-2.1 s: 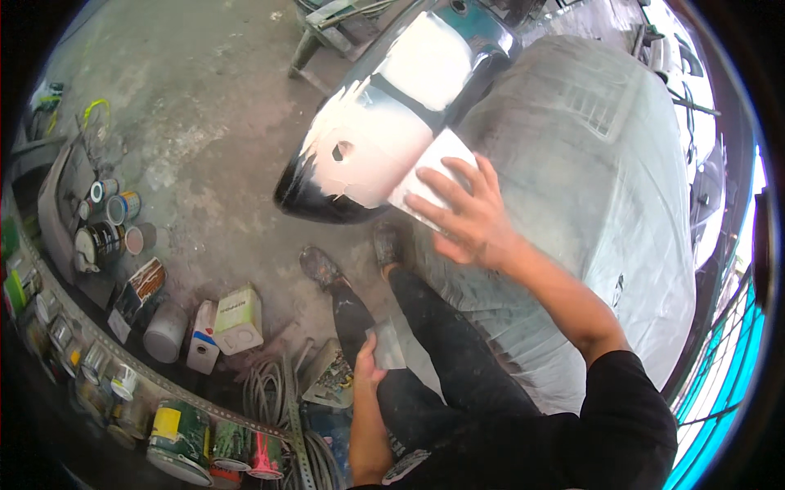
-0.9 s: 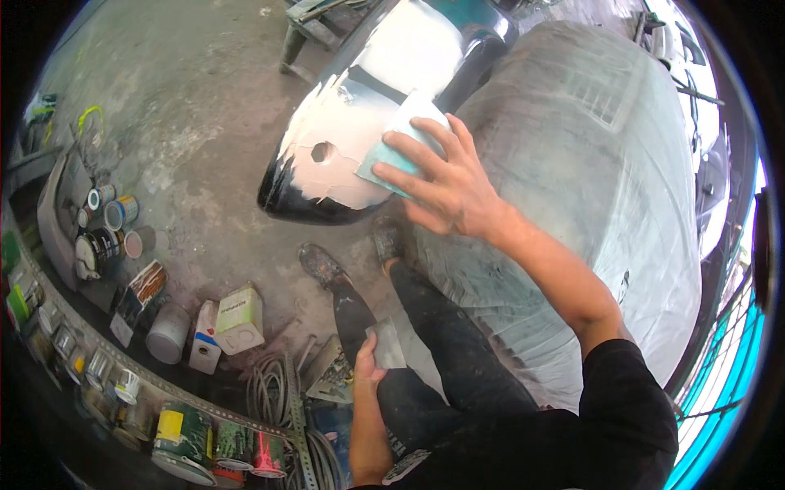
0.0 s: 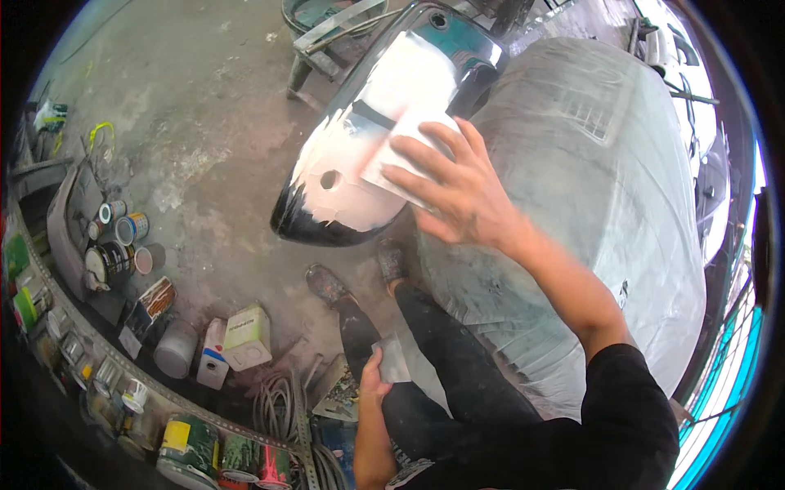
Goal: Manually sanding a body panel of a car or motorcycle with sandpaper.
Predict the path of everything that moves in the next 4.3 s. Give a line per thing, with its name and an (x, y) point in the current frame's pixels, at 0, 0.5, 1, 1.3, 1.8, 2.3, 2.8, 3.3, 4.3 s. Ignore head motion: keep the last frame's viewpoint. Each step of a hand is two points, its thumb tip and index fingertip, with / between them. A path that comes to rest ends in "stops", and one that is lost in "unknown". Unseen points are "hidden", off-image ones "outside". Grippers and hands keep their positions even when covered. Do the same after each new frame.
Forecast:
flat metal putty spreader: (411, 154) (366, 140) (403, 158) (420, 168) (429, 186) (382, 189) (336, 187) (356, 190) (422, 225)
right hand: (427, 208)/(393, 169) (384, 183)/(352, 148) (417, 207)/(386, 171) (429, 219)/(403, 187) (432, 227)/(416, 203) (402, 246)/(366, 214) (358, 238)/(324, 210) (374, 241)/(344, 218) (425, 260)/(405, 242)

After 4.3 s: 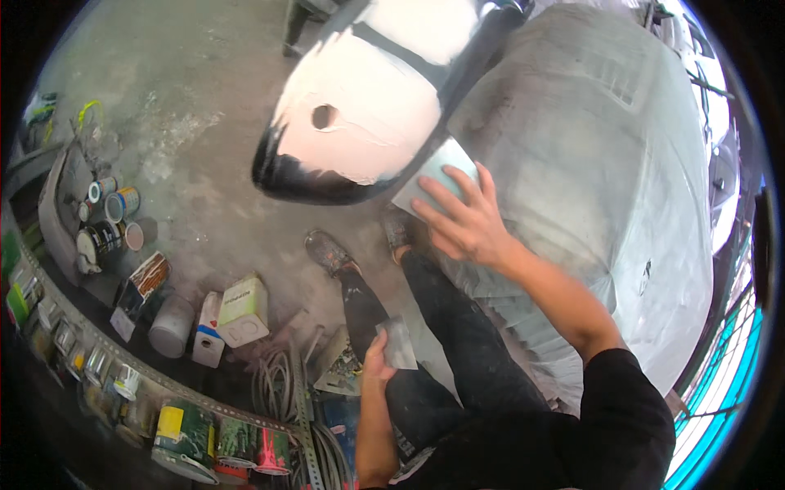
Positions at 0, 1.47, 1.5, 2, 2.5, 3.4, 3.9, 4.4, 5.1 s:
flat metal putty spreader: (437, 183) (432, 227) (431, 241) (443, 253) (353, 98) (394, 117) (425, 142) (436, 165) (459, 270)
flat metal putty spreader: (396, 344) (393, 327) (392, 322) (356, 318) (379, 348) (385, 343) (386, 343) (385, 339) (400, 278)
left hand: (380, 326)/(396, 322) (377, 318)/(391, 309) (373, 312)/(385, 301) (311, 313)/(330, 287) (364, 336)/(373, 327) (371, 332)/(380, 325) (372, 332)/(380, 325) (369, 327)/(379, 320) (369, 274)/(378, 251)
right hand: (439, 225)/(416, 201) (454, 258)/(429, 228) (457, 275)/(429, 242) (460, 297)/(432, 268) (381, 179)/(335, 131) (408, 185)/(371, 149) (433, 193)/(407, 168) (446, 205)/(427, 182) (485, 297)/(463, 285)

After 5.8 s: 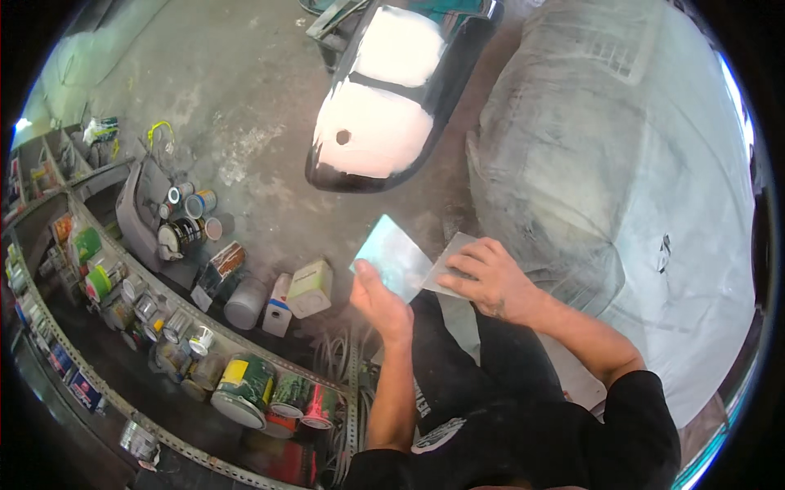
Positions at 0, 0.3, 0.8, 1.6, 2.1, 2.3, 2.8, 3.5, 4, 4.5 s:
flat metal putty spreader: (453, 266) (415, 286) (450, 241) (458, 218) (417, 181) (367, 206) (334, 188) (332, 177) (356, 154) (349, 144)
flat metal putty spreader: (391, 258) (374, 261) (339, 283) (310, 273) (247, 163) (231, 145) (209, 138) (205, 64) stops
left hand: (358, 259)/(381, 247) (355, 256)/(371, 246) (310, 276)/(325, 259) (283, 253)/(299, 242) (242, 137)/(257, 140) (234, 119)/(246, 125) (225, 117)/(233, 124) (220, 47)/(223, 58) (216, 46)/(224, 56) (220, 42)/(228, 52)
right hand: (474, 283)/(447, 275) (457, 306)/(413, 301) (468, 261)/(449, 230) (479, 209)/(467, 183) (430, 187)/(436, 171) (378, 207)/(387, 200) (345, 201)/(356, 196) (338, 187)/(349, 189) (351, 166)/(362, 167) (346, 160)/(361, 141)

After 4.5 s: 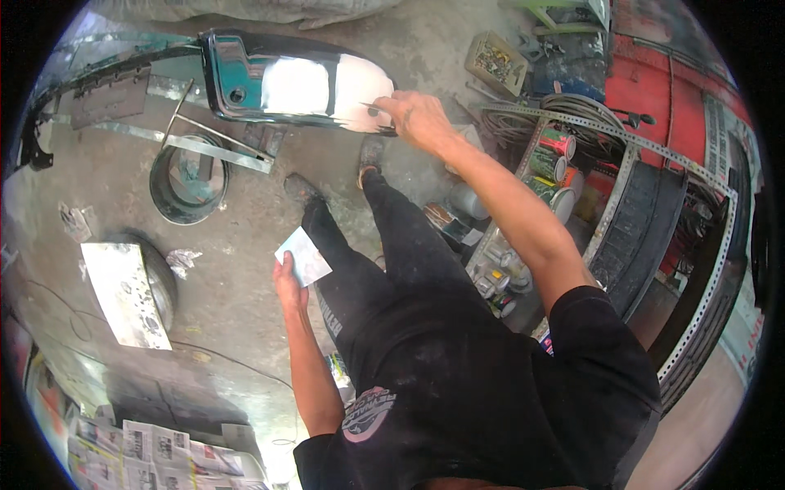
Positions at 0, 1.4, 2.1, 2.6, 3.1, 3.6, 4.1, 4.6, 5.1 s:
flat metal putty spreader: (381, 110) (399, 109) (386, 101) (385, 117) (381, 122) (399, 130) (430, 159) (470, 206) (479, 186)
flat metal putty spreader: (303, 257) (314, 236) (321, 231) (314, 233) (302, 236) (310, 231) (357, 175) (397, 183) (365, 208)
left hand: (287, 249)/(292, 240) (298, 224)/(303, 218) (305, 221)/(311, 214) (298, 223)/(303, 216) (287, 225)/(292, 217) (294, 219)/(301, 211) (337, 162)/(346, 153) (380, 159)/(385, 142) (352, 188)/(352, 174)
right hand: (394, 111)/(378, 103) (414, 113)/(400, 103) (402, 107)/(400, 102) (395, 100)/(398, 101) (393, 111)/(392, 113) (408, 124)/(410, 116) (459, 176)/(454, 158) (477, 229)/(477, 215) (491, 209)/(492, 189)

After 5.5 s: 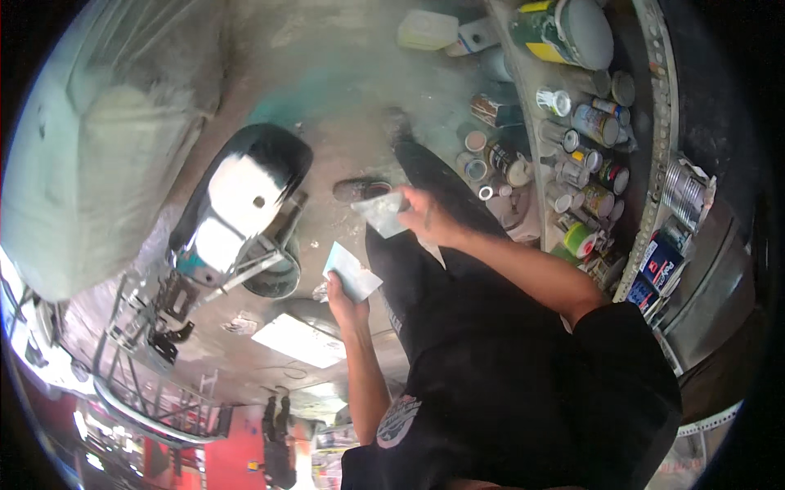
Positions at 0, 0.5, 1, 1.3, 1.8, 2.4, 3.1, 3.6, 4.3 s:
flat metal putty spreader: (383, 213) (426, 170) (352, 203) (356, 294) (326, 392) (334, 301) (315, 274) (291, 223) (288, 214)
flat metal putty spreader: (352, 272) (362, 215) (334, 243) (311, 299) (302, 333) (303, 351) (329, 304) (339, 292) (347, 290)
left hand: (327, 270)/(338, 257) (336, 207)/(347, 205) (299, 247)/(324, 230) (279, 306)/(303, 290) (285, 341)/(288, 321) (279, 359)/(278, 339) (310, 302)/(317, 289) (331, 284)/(339, 279) (339, 279)/(350, 276)
right hand: (401, 211)/(390, 201) (449, 171)/(429, 162) (382, 208)/(358, 204) (380, 297)/(358, 296) (364, 380)/(330, 401) (370, 302)/(329, 298) (338, 273)/(308, 249) (297, 251)/(281, 235) (297, 244)/(278, 225)

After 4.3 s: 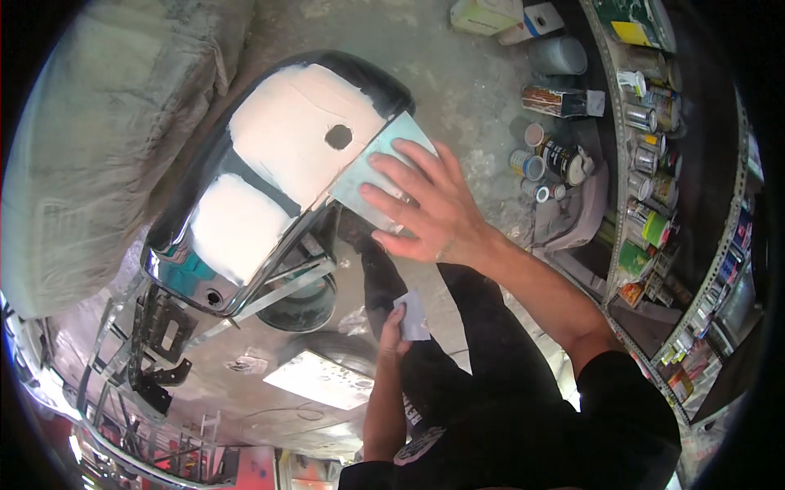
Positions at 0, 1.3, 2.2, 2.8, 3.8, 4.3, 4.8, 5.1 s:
flat metal putty spreader: (384, 171) (384, 167) (381, 176) (381, 173) (374, 186) (367, 190) (360, 192) (386, 209)
right hand: (390, 231)/(370, 187) (390, 224)/(371, 182) (383, 235)/(369, 193) (384, 229)/(367, 192) (384, 244)/(364, 208) (372, 249)/(357, 213) (366, 249)/(353, 214) (393, 262)/(373, 228)

